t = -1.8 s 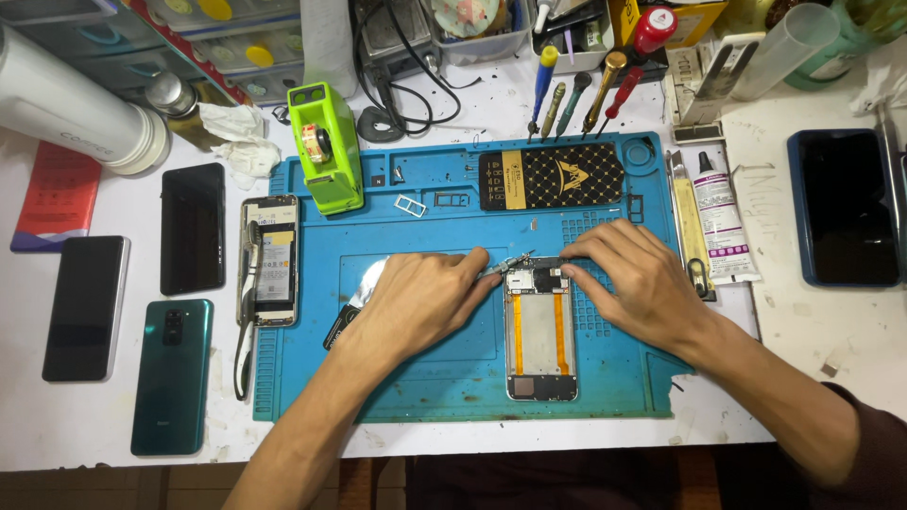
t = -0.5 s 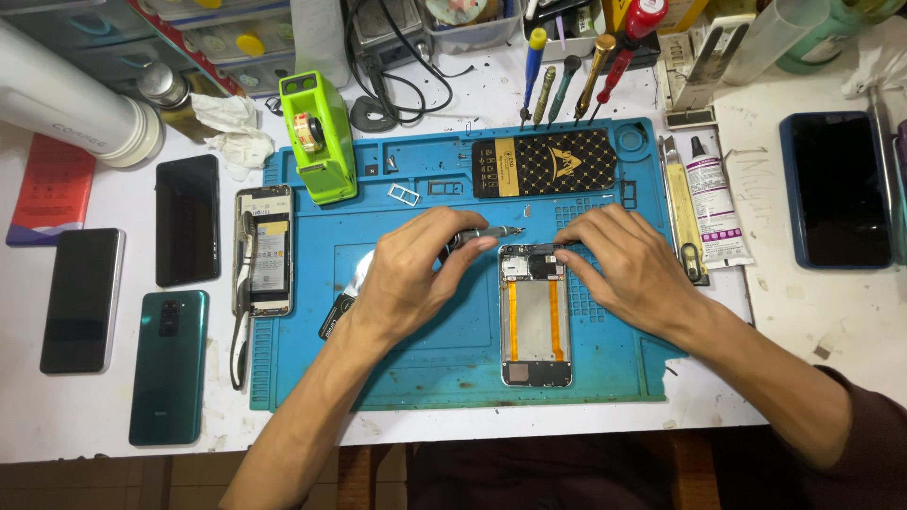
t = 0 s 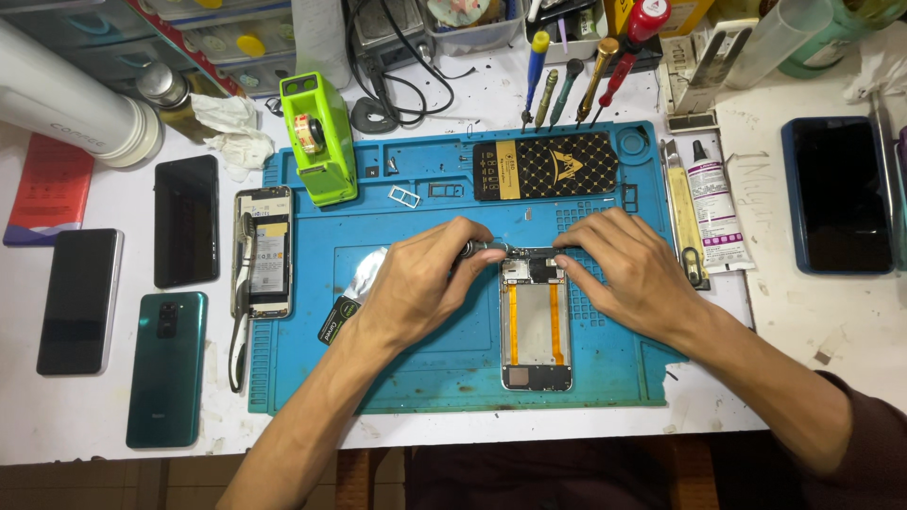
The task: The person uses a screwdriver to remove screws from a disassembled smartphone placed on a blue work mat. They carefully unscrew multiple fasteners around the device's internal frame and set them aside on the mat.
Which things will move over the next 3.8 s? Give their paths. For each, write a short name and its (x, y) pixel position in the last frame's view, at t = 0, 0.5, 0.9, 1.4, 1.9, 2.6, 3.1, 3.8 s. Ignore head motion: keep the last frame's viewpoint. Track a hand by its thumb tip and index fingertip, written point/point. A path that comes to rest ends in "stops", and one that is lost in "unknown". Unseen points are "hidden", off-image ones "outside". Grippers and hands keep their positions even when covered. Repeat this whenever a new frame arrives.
small metal screwdriver: (476, 248) (480, 248) (483, 252) hidden hidden (491, 235) (463, 243) hidden
black plastic cover strip: (533, 252) (533, 252) (533, 252) (533, 252) (533, 252) (533, 252) (536, 243) (557, 251)
left hand: (500, 252)/(491, 243) (504, 252)/(494, 242) (506, 252)/(497, 245) (537, 216)/(539, 220) (511, 239)/(529, 221) (467, 231)/(455, 243) (456, 253)/(438, 250) (522, 265)/(520, 265)
right hand: (564, 259)/(559, 245) (565, 258)/(561, 246) (565, 260)/(561, 248) (564, 259)/(561, 247) (563, 257)/(564, 251) (563, 257)/(562, 249) (573, 240)/(571, 242) (580, 238)/(580, 241)

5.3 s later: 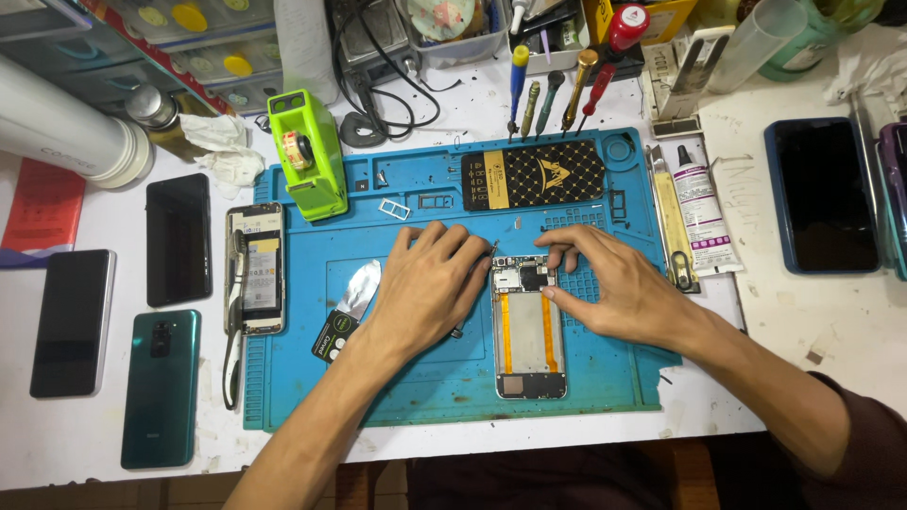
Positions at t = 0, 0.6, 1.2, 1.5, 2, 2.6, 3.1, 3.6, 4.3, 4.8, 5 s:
left hand: (487, 260)/(481, 261) (483, 266)/(480, 264) (482, 270)/(480, 270) (482, 270)/(478, 271) (478, 267)/(478, 266) (493, 286)/(489, 286) (495, 287)/(489, 286) (497, 287)/(497, 277) stops
right hand: (553, 293)/(540, 245) (551, 292)/(540, 239) (556, 293)/(545, 237) (551, 293)/(539, 236) (551, 293)/(535, 236) (547, 292)/(532, 235) (543, 262)/(517, 262) (551, 272)/(512, 266) (553, 268)/(504, 261) (549, 273)/(508, 262) (548, 275)/(509, 266)

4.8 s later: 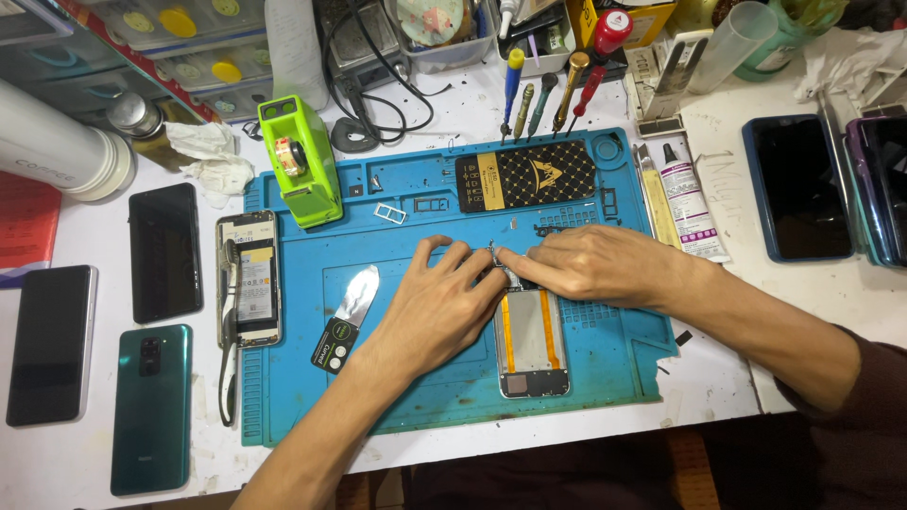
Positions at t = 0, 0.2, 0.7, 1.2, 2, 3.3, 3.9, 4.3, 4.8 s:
left hand: (496, 286)/(495, 280) (496, 286)/(497, 279) (496, 287)/(497, 283) (498, 288)/(494, 286) (498, 285)/(494, 284) (491, 288)/(491, 286) (506, 299)/(516, 292) stops
right hand: (547, 271)/(506, 261) (546, 272)/(508, 265) (542, 272)/(509, 265) (541, 273)/(505, 262) (540, 272)/(505, 263) (534, 255)/(505, 225) (551, 283)/(518, 247) (560, 292)/(515, 253) (601, 302)/(570, 229)

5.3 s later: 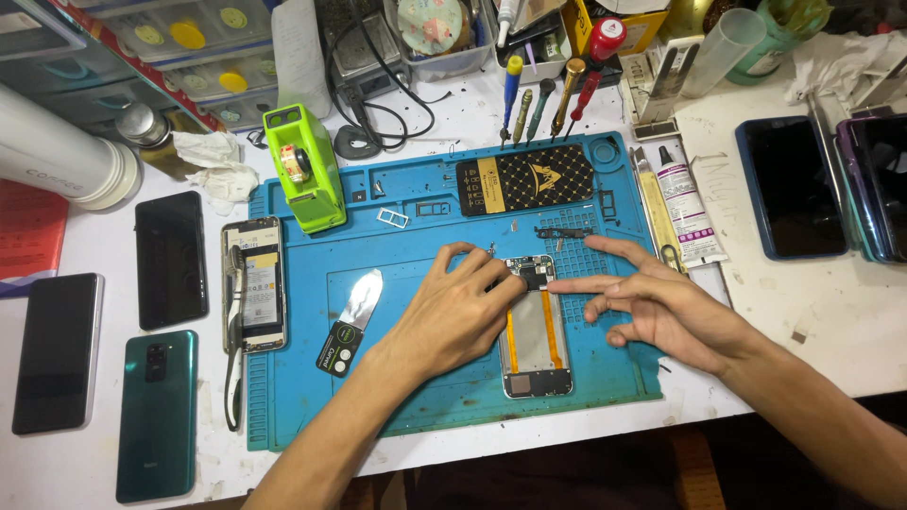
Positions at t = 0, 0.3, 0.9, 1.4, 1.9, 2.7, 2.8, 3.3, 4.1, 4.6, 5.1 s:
left hand: (506, 301)/(516, 300) (506, 301)/(517, 298) (502, 298)/(517, 291) (498, 298)/(512, 293) (491, 301)/(510, 290) (491, 302)/(508, 291) (493, 302)/(510, 292) (474, 288)/(491, 286) stops
right hand: (611, 289)/(583, 245) (619, 288)/(583, 250) (616, 295)/(586, 250) (616, 306)/(587, 255) (618, 298)/(587, 253) (610, 295)/(582, 252) (612, 296)/(582, 250) (560, 318)/(537, 260) (563, 314)/(534, 260) (566, 308)/(536, 258) (571, 308)/(538, 260)

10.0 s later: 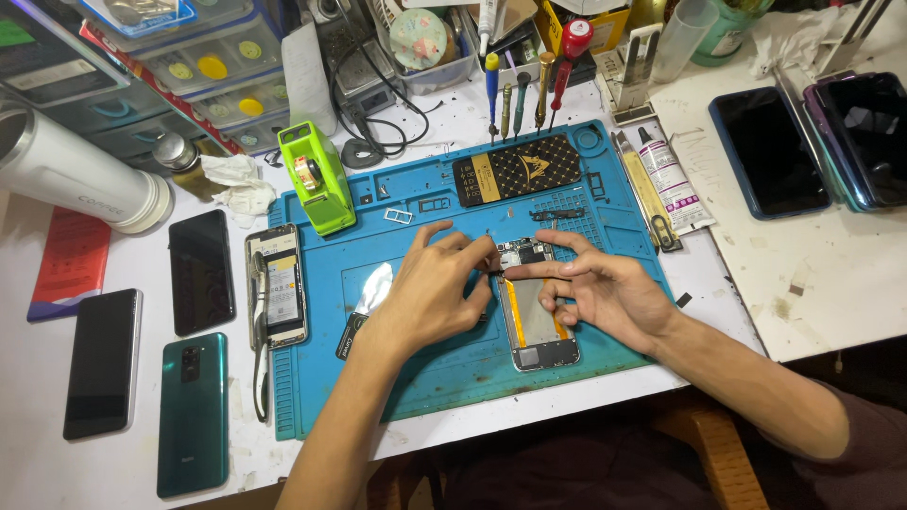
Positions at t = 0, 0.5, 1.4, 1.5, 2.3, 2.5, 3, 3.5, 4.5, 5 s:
small metal screwdriver: hidden hidden (475, 263) (470, 264) (509, 282) (508, 281) (510, 280) (504, 273) (503, 320) hidden
disassembled smartphone with orange flex cables: (536, 305) (536, 305) (529, 279) stops
left hand: (481, 280)/(495, 268) (482, 285)/(500, 273) (479, 276)/(458, 286) (474, 277)/(455, 287) (514, 293)/(500, 289) (515, 288)/(500, 283) (515, 284)/(500, 282) (496, 271)/(486, 272) (489, 319)/(477, 323) (512, 314)/(526, 304)
right hand: (568, 271)/(532, 237) (559, 309)/(531, 264) (557, 338)/(553, 321) (570, 337)/(555, 319) (555, 246)/(542, 237) (554, 246)/(541, 242) (558, 249)/(544, 247) (556, 291)/(539, 266) (554, 341)/(560, 314) (560, 345)/(557, 314)

